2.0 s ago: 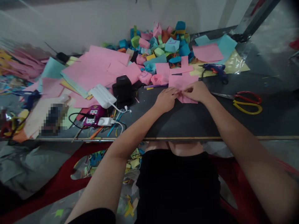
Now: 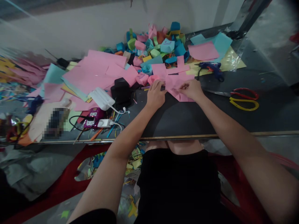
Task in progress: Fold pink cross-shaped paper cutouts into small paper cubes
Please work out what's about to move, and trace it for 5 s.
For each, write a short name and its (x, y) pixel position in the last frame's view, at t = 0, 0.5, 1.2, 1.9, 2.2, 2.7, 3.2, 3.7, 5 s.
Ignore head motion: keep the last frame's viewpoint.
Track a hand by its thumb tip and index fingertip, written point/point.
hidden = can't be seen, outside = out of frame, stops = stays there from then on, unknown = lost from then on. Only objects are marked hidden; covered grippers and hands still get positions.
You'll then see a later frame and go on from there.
left hand: (167, 92)/(168, 90) (163, 91)/(167, 91) (163, 94)/(170, 93) (163, 98)/(170, 93) (162, 99)/(170, 93) (162, 101)/(174, 97) (166, 106)/(177, 101) (165, 104)/(177, 98) (167, 101)/(175, 96)
right hand: (175, 91)/(179, 90) (177, 91)/(178, 90) (178, 91)/(179, 90) (178, 91)/(177, 90) (178, 91)/(178, 90) (178, 92)/(178, 89) (178, 92)/(178, 90) (178, 100)/(177, 92) (186, 86)/(189, 80)

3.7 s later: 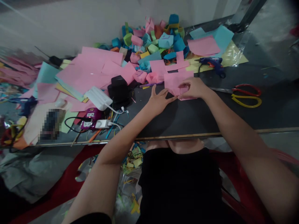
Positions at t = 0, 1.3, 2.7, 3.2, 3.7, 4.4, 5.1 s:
pink cross-shaped paper cutout: (178, 85) (181, 85) (180, 77) (178, 80) (177, 79) (177, 79) (179, 76)
left hand: (164, 102)/(177, 96) (166, 99)/(174, 94) (173, 83)/(169, 89) (177, 87)/(172, 88) (176, 85)/(171, 87) (176, 85)/(171, 89) (167, 77)/(164, 88)
right hand: (178, 98)/(177, 89) (186, 83)/(189, 77) (188, 69)/(192, 65) (184, 74)/(186, 68) (177, 81)/(182, 75) (171, 90)/(179, 78) (173, 86)/(181, 74)

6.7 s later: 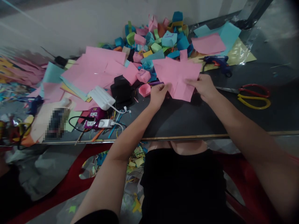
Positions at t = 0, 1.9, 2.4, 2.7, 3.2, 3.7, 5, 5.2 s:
pink cross-shaped paper cutout: (178, 78) (179, 86) (178, 82) (177, 83) (177, 82) (177, 83) (180, 84) (179, 84)
left hand: (171, 82)/(169, 87) (175, 101)/(177, 91) (177, 105)/(175, 91) (173, 98)/(167, 86) (172, 100)/(170, 95) (175, 107)/(175, 103) (175, 93)/(178, 90) (175, 93)/(178, 90)
right hand: (181, 78)/(184, 79) (185, 97)/(183, 98) (176, 96)/(173, 91) (176, 95)/(175, 95) (178, 95)/(174, 91) (177, 96)/(174, 91) (189, 99)/(186, 97) (191, 96)/(188, 98)

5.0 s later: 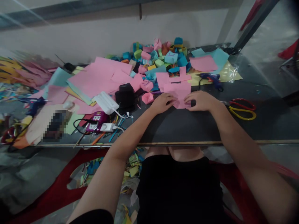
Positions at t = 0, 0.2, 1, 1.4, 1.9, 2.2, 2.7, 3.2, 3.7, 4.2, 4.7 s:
left hand: (174, 102)/(177, 99) (174, 102)/(177, 99) (175, 105)/(178, 103) (177, 106)/(179, 103) (178, 106)/(179, 103) (178, 106)/(178, 102) (178, 106)/(177, 102) (177, 108)/(182, 109) (173, 109)/(181, 110) (173, 112)/(182, 110) (174, 111)/(181, 110)
right hand: (187, 108)/(184, 106) (188, 106)/(186, 108) (181, 101)/(179, 95) (181, 99)/(179, 93) (180, 98)/(178, 93) (179, 99)/(177, 94) (177, 99)/(177, 97) (178, 99)/(177, 97) (179, 99)/(175, 99) (178, 99)/(176, 98) (176, 104)/(175, 89)

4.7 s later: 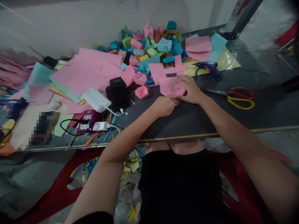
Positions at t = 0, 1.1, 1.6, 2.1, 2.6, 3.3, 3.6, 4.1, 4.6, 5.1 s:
right hand: (173, 97)/(172, 81) (179, 95)/(190, 61) (179, 96)/(189, 63) (178, 91)/(192, 60) (181, 93)/(192, 62) (176, 98)/(175, 80) (175, 100)/(175, 78) (180, 96)/(182, 71) (182, 94)/(187, 69) (181, 92)/(193, 60)

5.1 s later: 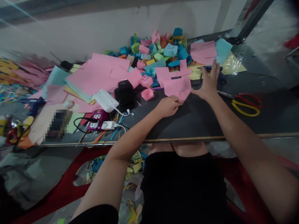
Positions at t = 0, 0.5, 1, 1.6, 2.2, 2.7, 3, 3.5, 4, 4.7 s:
pink cross-shaped paper cutout: (178, 88) (178, 88) (179, 88) (179, 88) (178, 89) (178, 92) (178, 93) (183, 94) (181, 91) (182, 91)
left hand: (175, 105)/(182, 105) (175, 106)/(182, 105) (175, 105)/(182, 104) (175, 106)/(182, 105) (175, 106)/(183, 106) (173, 104)/(176, 106) (176, 102)/(175, 98) (167, 98)/(176, 99) (171, 97)/(174, 96) (172, 98)/(173, 95)
right hand: (185, 95)/(198, 64) (188, 91)/(199, 65) (183, 101)/(187, 72) (183, 102)/(185, 73) (187, 92)/(198, 67) (188, 91)/(179, 86) (187, 94)/(179, 93) (193, 90)/(183, 90) (189, 98)/(185, 97) (194, 96)/(182, 90)

